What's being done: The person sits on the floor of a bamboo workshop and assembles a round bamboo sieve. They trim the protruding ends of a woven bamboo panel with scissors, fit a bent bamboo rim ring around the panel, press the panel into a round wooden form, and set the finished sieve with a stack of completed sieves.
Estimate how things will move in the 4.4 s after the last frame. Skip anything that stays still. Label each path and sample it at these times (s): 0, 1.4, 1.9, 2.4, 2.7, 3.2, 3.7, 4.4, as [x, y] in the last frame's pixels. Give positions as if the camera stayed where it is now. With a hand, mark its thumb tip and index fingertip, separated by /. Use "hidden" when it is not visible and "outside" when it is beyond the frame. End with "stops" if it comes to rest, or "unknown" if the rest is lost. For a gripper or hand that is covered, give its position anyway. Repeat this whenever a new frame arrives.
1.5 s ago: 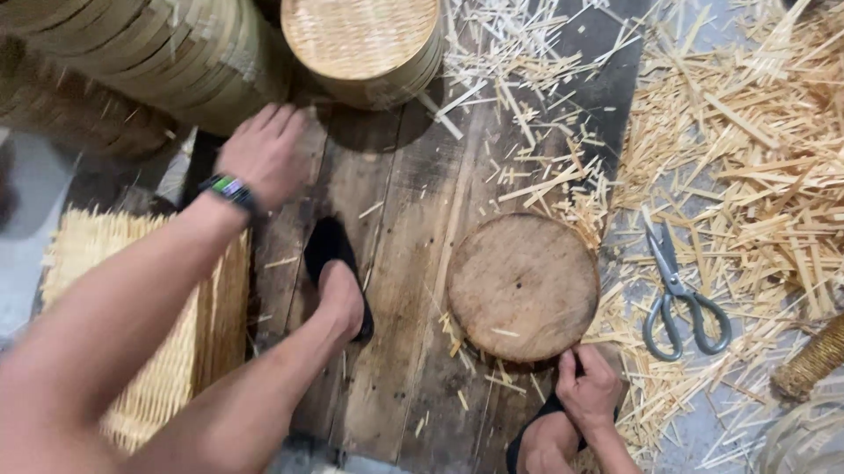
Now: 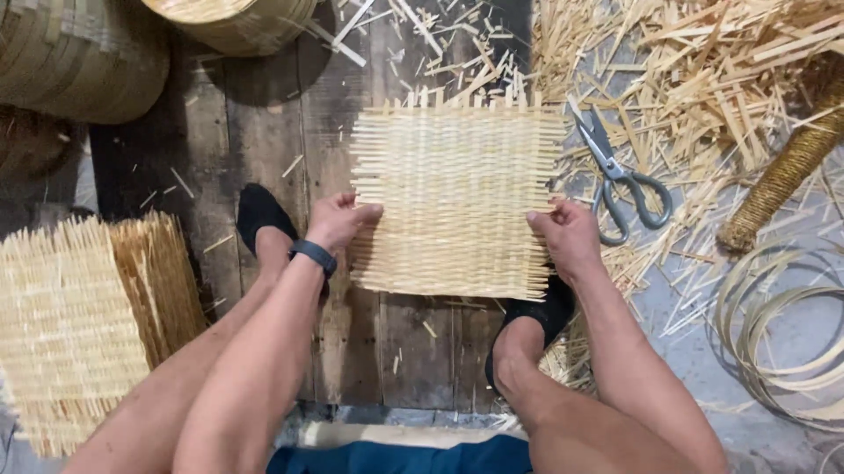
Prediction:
bamboo rim ring: hidden outside outside [620, 242] [509, 367] [486, 239] [470, 232] [463, 194]
left hand: [378, 207]/[370, 199] [333, 187]/[297, 164] [354, 192]/[320, 163] [529, 179]/[561, 151] [447, 175]/[484, 233] [352, 145]/[395, 187] [367, 128]/[365, 160] [386, 186]/[381, 183]
right hand: [531, 215]/[544, 199] [834, 370]/[840, 367] outside [570, 311]/[642, 258] [471, 261]/[464, 228] [515, 126]/[532, 120] [552, 152]/[541, 188] [545, 181]/[551, 174]

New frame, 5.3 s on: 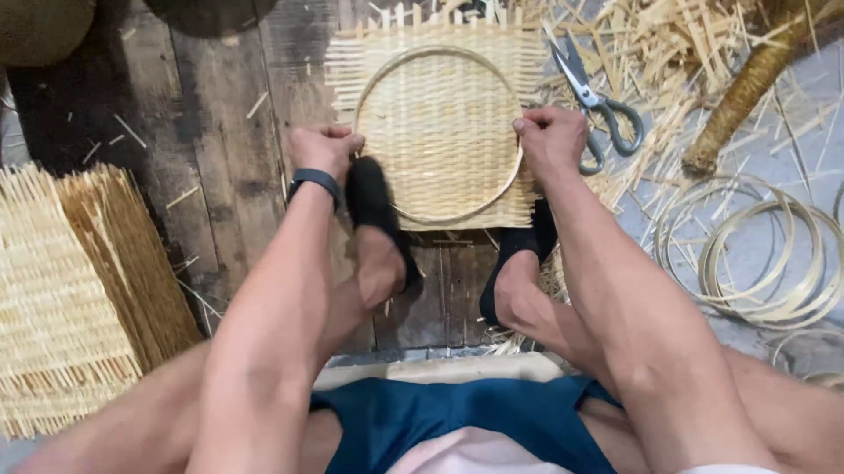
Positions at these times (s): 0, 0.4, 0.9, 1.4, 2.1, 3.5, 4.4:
woven bamboo panel: [438, 129] [438, 129] [438, 129] [461, 100] [457, 112] [445, 146] [396, 142]
bamboo rim ring: [438, 134] [439, 139] [434, 149] [461, 119] [457, 122] [442, 151] [391, 139]
left hand: [360, 143]/[351, 140] [365, 146]/[356, 143] [360, 149]/[355, 146] [436, 47]/[429, 45] [451, 45]/[449, 46] [395, 73]/[387, 72] [364, 90]/[329, 72]
right hand: [518, 124]/[526, 118] [516, 128]/[522, 123] [503, 135]/[512, 125] [402, 203]/[406, 145] [466, 55]/[465, 40] [417, 38]/[452, 68] [619, 124]/[638, 120]

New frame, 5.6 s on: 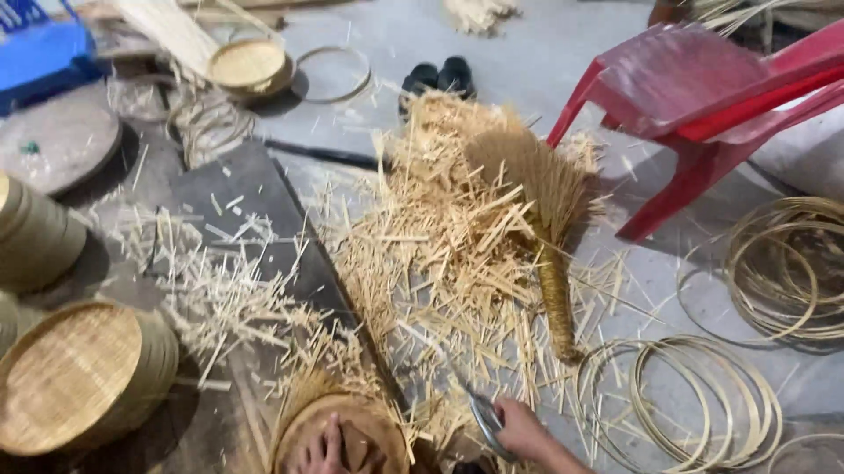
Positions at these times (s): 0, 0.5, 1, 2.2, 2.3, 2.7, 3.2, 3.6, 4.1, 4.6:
woven bamboo panel: [316, 402] [310, 432] [304, 464] [339, 463] [340, 460] [342, 473] outside outside outside outside
bamboo rim ring: [340, 450] outside outside [347, 470] [349, 466] outside outside outside outside outside
round wooden form: [343, 448] [342, 473] outside [348, 470] [350, 466] outside outside outside outside outside
grey-handled scissors: [477, 406] [441, 408] [428, 435] [419, 402] [412, 396] [394, 404] [395, 414] [396, 416] [416, 416] [409, 415]
right hand: [491, 430]/[497, 420] [451, 442]/[459, 409] [448, 465]/[457, 425] [445, 402]/[453, 399] [427, 404]/[439, 389] [420, 404]/[424, 385] [429, 408]/[429, 394] [438, 420]/[444, 404] [441, 415]/[441, 399] [438, 405]/[439, 406]

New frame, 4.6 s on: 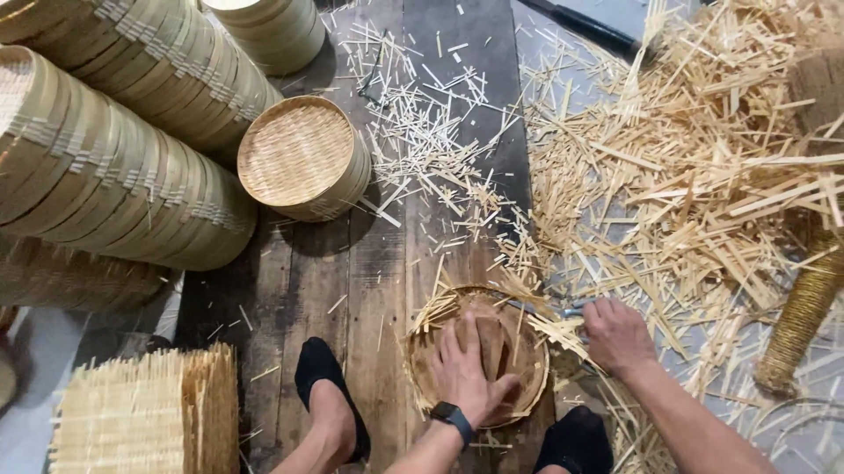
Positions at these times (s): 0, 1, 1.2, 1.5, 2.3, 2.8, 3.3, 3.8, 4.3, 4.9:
grey-handled scissors: [564, 313] [555, 302] [564, 312] [564, 310] [558, 319] [549, 312] [625, 285] [690, 296] stops
left hand: [513, 381]/[461, 312] [490, 388]/[490, 314] [497, 394]/[493, 322] [489, 407]/[504, 341] [482, 409]/[500, 358] [495, 403]/[490, 386] [490, 395]/[487, 385] [499, 290]/[496, 284] [530, 313]/[514, 305] [441, 289]/[438, 290]
right hand: [595, 319]/[594, 320] [589, 311]/[585, 306] [593, 318]/[593, 321] [585, 316]/[587, 318] [588, 317]/[594, 318] [575, 317]/[583, 310] [619, 304]/[646, 308] [527, 354]/[556, 346] [538, 363]/[543, 362] [538, 363]/[554, 375]

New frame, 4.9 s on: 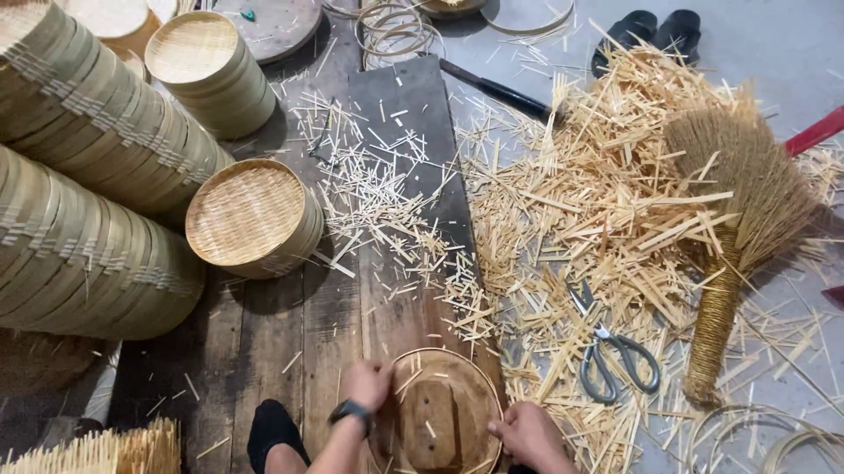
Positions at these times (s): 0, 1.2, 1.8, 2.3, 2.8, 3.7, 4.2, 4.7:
woven bamboo panel: hidden hidden hidden [454, 368] [363, 351] [451, 364] [445, 346] [248, 208]
bamboo rim ring: [434, 415] [437, 387] [432, 370] [461, 372] [363, 351] [451, 364] [445, 346] [248, 208]
round wooden form: [434, 417] [437, 385] [433, 369] [478, 383] [498, 381] [444, 375] stops
left hand: [393, 360]/[391, 362] [407, 425]/[400, 403] [397, 417]/[394, 404] [431, 363]/[429, 344] [289, 326]/[300, 336] [394, 414]/[402, 408] [407, 434]/[430, 405] [259, 263]/[272, 248]
right hand: [490, 424]/[507, 435] [494, 411]/[490, 420] [482, 398]/[505, 377] [457, 399]/[488, 370] [535, 387]/[506, 374] [516, 410]/[506, 404] [519, 413]/[509, 401] [539, 426]/[526, 423]

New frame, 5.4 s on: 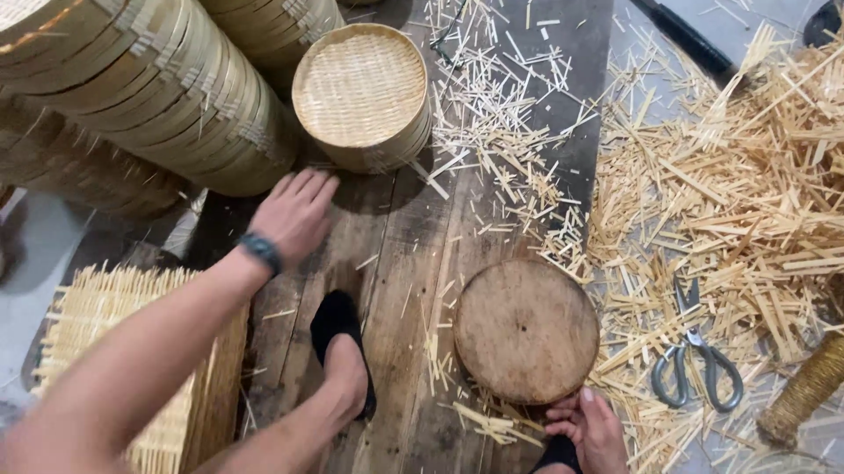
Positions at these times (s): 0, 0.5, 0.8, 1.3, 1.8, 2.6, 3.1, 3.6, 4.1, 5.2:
woven bamboo panel: [132, 375] [329, 357] [410, 350] [511, 341] [510, 331] [521, 325] [530, 324] [535, 323] [532, 344] [532, 344]
bamboo rim ring: hidden hidden hidden hidden hidden hidden outside outside [576, 331] [514, 314]
right hand: [587, 394]/[567, 389] [534, 416]/[518, 421] [573, 421]/[556, 418] [577, 359]/[573, 358] [572, 363]/[574, 360] [588, 365]/[592, 362] outside outside [696, 394]/[683, 358] [588, 326]/[595, 316]

